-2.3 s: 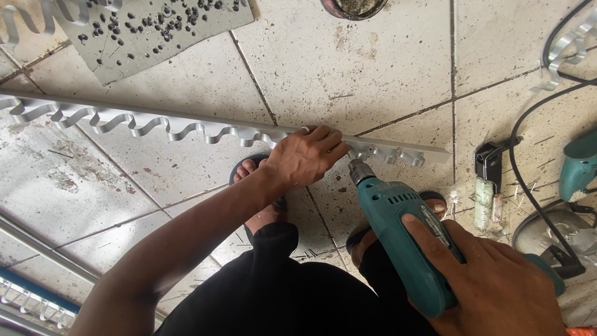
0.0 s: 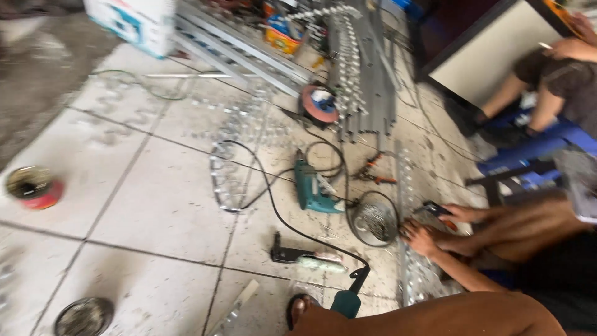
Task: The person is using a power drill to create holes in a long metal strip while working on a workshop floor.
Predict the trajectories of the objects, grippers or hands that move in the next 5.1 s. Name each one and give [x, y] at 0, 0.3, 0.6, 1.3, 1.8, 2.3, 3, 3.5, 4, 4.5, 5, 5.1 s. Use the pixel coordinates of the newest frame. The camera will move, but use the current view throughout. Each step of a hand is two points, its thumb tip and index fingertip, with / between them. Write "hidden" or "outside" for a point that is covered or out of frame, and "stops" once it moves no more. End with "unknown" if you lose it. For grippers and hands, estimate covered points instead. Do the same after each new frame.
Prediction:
teal corded power drill: [343, 306] [363, 324] outside outside [256, 335] [260, 335] [249, 334] [245, 335] [317, 334] outside outside outside
long metal strip with wavy hooks: hidden [235, 293] outside outside outside outside outside outside outside outside stops
right hand: [410, 232]/[398, 230] outside outside outside/[258, 318] outside/[246, 318] outside/[246, 322] outside/[227, 332] outside/[223, 329] outside/[307, 317] outside outside outside

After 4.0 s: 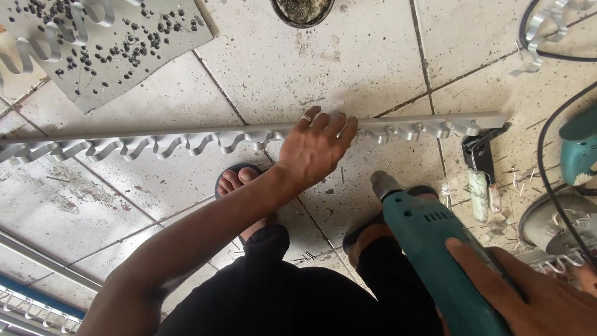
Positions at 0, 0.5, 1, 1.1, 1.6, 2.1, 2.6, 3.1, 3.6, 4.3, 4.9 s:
teal corded power drill: [440, 261] [408, 246] [393, 228] [394, 228] [387, 225] [367, 219] [369, 222] [385, 224] [443, 288] [459, 253] [438, 222]
long metal strip with wavy hooks: [243, 137] [237, 136] [235, 135] [235, 135] [233, 136] [232, 137] [235, 136] [229, 136] [287, 131] stops
left hand: [333, 138]/[351, 119] [323, 138]/[328, 134] [318, 134]/[326, 133] [320, 132]/[324, 133] [322, 138]/[327, 132] [322, 133]/[324, 132] [320, 138]/[327, 129] [323, 134]/[324, 131] [367, 127]/[375, 121] [355, 134]/[368, 125] [350, 131]/[363, 125]
right hand: outside/[455, 247] [407, 329]/[415, 221] [395, 284]/[395, 197] [395, 289]/[395, 197] [387, 289]/[381, 197] [355, 282]/[352, 196] [382, 264]/[349, 201] [387, 308]/[378, 199] outside/[441, 256] outside/[473, 231] [434, 274]/[450, 196]

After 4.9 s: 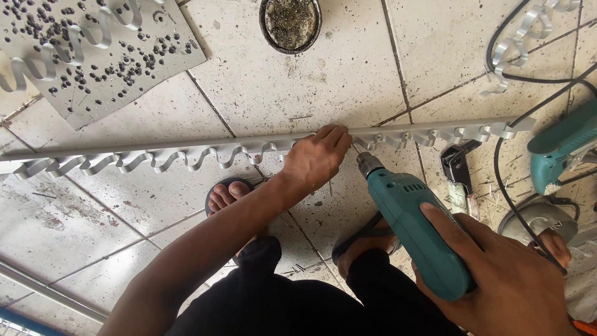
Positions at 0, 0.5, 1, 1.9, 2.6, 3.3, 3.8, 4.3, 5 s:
teal corded power drill: [418, 229] [412, 229] [400, 222] [435, 254] [389, 242] [378, 230] [362, 222] [369, 223] [430, 262]
long metal strip with wavy hooks: [272, 146] [273, 146] [263, 147] [268, 144] [259, 148] [259, 147] [256, 147] [261, 147] [277, 145]
left hand: [335, 145]/[347, 139] [333, 145]/[346, 140] [333, 157]/[346, 142] [335, 156]/[349, 137] [311, 146]/[321, 145] [312, 143]/[311, 150] [312, 148]/[315, 144] [311, 150]/[309, 149] [335, 152]/[344, 136]
right hand: [417, 279]/[427, 205] [412, 282]/[414, 204] [419, 265]/[387, 195] outside/[447, 250] [383, 296]/[388, 216] [379, 280]/[376, 207] [373, 288]/[351, 194] [383, 273]/[354, 196] outside/[437, 236]

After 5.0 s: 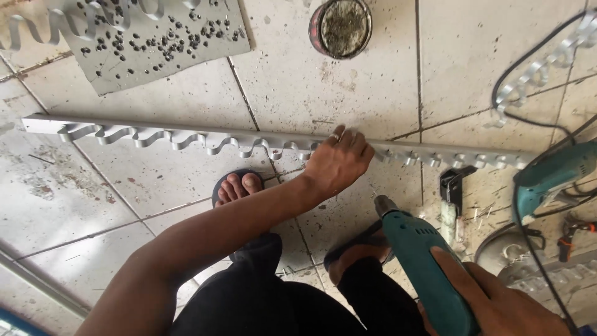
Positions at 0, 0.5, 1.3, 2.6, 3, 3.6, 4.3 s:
teal corded power drill: [429, 271] [407, 255] [393, 236] [384, 230] [416, 274] [400, 250] [389, 234]
long metal strip with wavy hooks: [297, 145] [297, 147] [294, 147] [293, 147] [321, 149] stops
left hand: [351, 159]/[362, 145] [328, 152]/[332, 152] [323, 157]/[330, 151] [321, 162]/[332, 152] [341, 161]/[356, 149] [316, 156]/[324, 155] [318, 156]/[324, 154]
right hand: outside/[438, 247] [397, 304]/[414, 228] [388, 281]/[396, 210] [386, 282]/[383, 207] outside/[419, 249] [390, 327]/[404, 229] [383, 280]/[391, 209]

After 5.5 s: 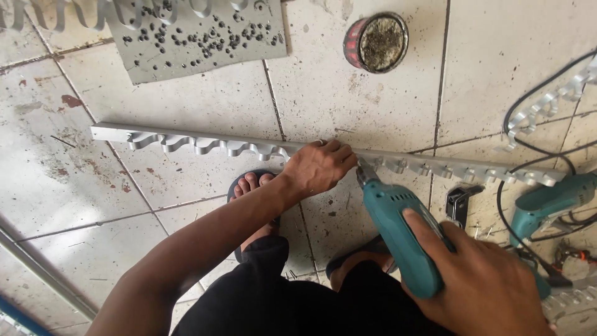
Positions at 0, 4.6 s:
teal corded power drill: [406, 235] [349, 236]
left hand: [337, 162]/[346, 159] [291, 162]/[304, 151]
right hand: [405, 278]/[409, 210] [369, 303]/[344, 216]

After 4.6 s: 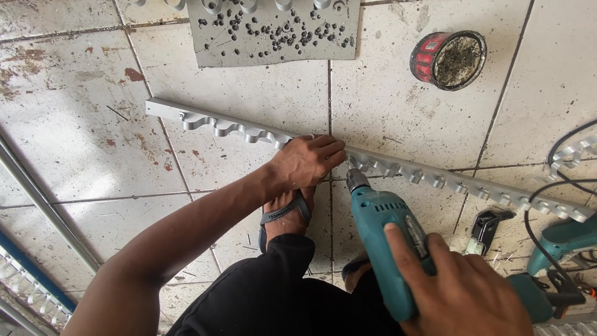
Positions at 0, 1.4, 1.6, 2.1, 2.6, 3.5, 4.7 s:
teal corded power drill: [392, 245] [416, 287] [428, 312] [451, 321] [446, 307] [436, 263] [425, 252]
long metal strip with wavy hooks: [373, 162] [383, 168] [375, 170] [419, 176] [461, 180] [446, 176] [439, 170]
left hand: [328, 162]/[343, 153] [334, 164]/[341, 158] [335, 165]/[342, 161] [362, 168]/[377, 167] [375, 186]/[388, 161] [364, 172]/[364, 164] [366, 167]/[374, 162]
right hand: [403, 312]/[392, 225] outside/[411, 271] outside/[424, 293] outside/[449, 302] outside/[442, 290] [427, 305]/[444, 244] [427, 297]/[419, 230]

